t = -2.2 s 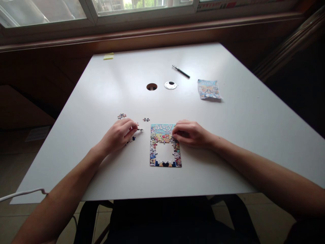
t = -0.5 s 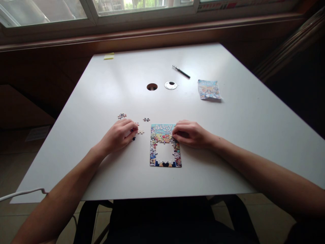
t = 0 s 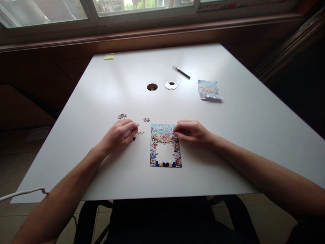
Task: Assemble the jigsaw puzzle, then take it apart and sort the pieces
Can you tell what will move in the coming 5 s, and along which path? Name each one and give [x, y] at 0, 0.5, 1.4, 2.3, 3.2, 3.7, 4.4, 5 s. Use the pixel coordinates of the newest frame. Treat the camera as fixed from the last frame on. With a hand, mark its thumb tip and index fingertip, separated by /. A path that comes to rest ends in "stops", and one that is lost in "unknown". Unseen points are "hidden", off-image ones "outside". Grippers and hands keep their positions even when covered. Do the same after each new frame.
pink and orange jigsaw piece: [137, 124] [137, 124] [137, 124] [137, 124] [137, 124] [137, 124] [136, 125] [142, 132]
left hand: [136, 132]/[137, 133] [137, 133]/[140, 128] [133, 126]/[128, 132] [112, 118]/[119, 116] [108, 116]/[118, 113] [110, 116]/[115, 116] [136, 126]/[140, 125] [141, 135]/[143, 129]

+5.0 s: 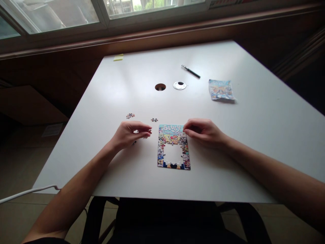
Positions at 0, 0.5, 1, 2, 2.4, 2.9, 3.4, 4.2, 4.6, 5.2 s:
pink and orange jigsaw piece: [150, 131] [152, 134] [151, 135] [136, 122] stops
pale multicoloured jigsaw piece: [129, 116] [129, 116] [129, 116] [129, 116] [129, 116] [127, 115] [142, 124] [140, 120] [142, 123] [143, 123]
left hand: [149, 135]/[151, 129] [151, 138]/[152, 131] [150, 138]/[151, 131] [128, 115]/[130, 115] [128, 117]/[128, 116] [126, 114]/[127, 114] [141, 127]/[141, 123] [138, 122]/[139, 119] [140, 123]/[141, 120] [117, 118]/[127, 116]

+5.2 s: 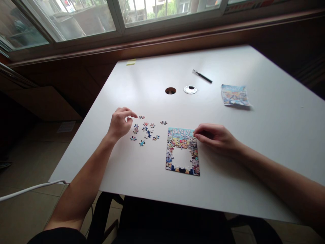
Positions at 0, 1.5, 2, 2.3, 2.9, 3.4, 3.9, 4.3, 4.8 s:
pink and orange jigsaw piece: [146, 124] [146, 124] [146, 124] [146, 124] [146, 124] [145, 126] [147, 126] [150, 124] [157, 131]
left hand: [129, 118]/[137, 118] [135, 120]/[139, 120] [138, 122]/[144, 122] [136, 120]/[138, 121] [142, 124]/[145, 122] [145, 126]/[144, 126] [146, 128]/[147, 127] [147, 126]/[148, 125] [153, 132]/[155, 131]

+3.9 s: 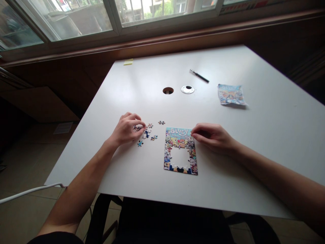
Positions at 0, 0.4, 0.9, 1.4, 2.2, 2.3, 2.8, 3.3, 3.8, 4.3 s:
pink and orange jigsaw piece: [145, 127] [147, 125] [154, 132] [174, 149] stops
left hand: [144, 129]/[145, 128] [145, 127]/[146, 126] [151, 132]/[152, 132] [172, 149]/[171, 147] [171, 151]/[173, 150] [171, 151]/[174, 151] [144, 122]/[143, 121] [135, 119]/[137, 118] [135, 126]/[137, 127] [140, 135]/[138, 133]

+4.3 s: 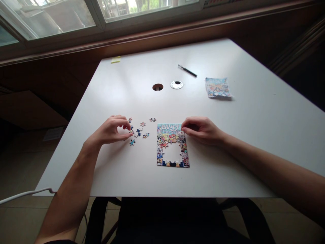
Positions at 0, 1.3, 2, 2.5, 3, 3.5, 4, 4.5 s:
dark multicoloured jigsaw piece: [153, 119] [153, 119] [153, 120] [148, 125] [154, 129] [170, 144] [172, 144] [173, 144]
brown patterned jigsaw piece: [131, 132] [134, 124] hidden hidden hidden [136, 124] stops
left hand: [131, 134]/[130, 133] [132, 125]/[133, 124] [147, 131]/[155, 126] [146, 127]/[149, 125] [152, 131]/[156, 129] [165, 147]/[170, 148] [166, 146]/[172, 147] [162, 144]/[171, 145]

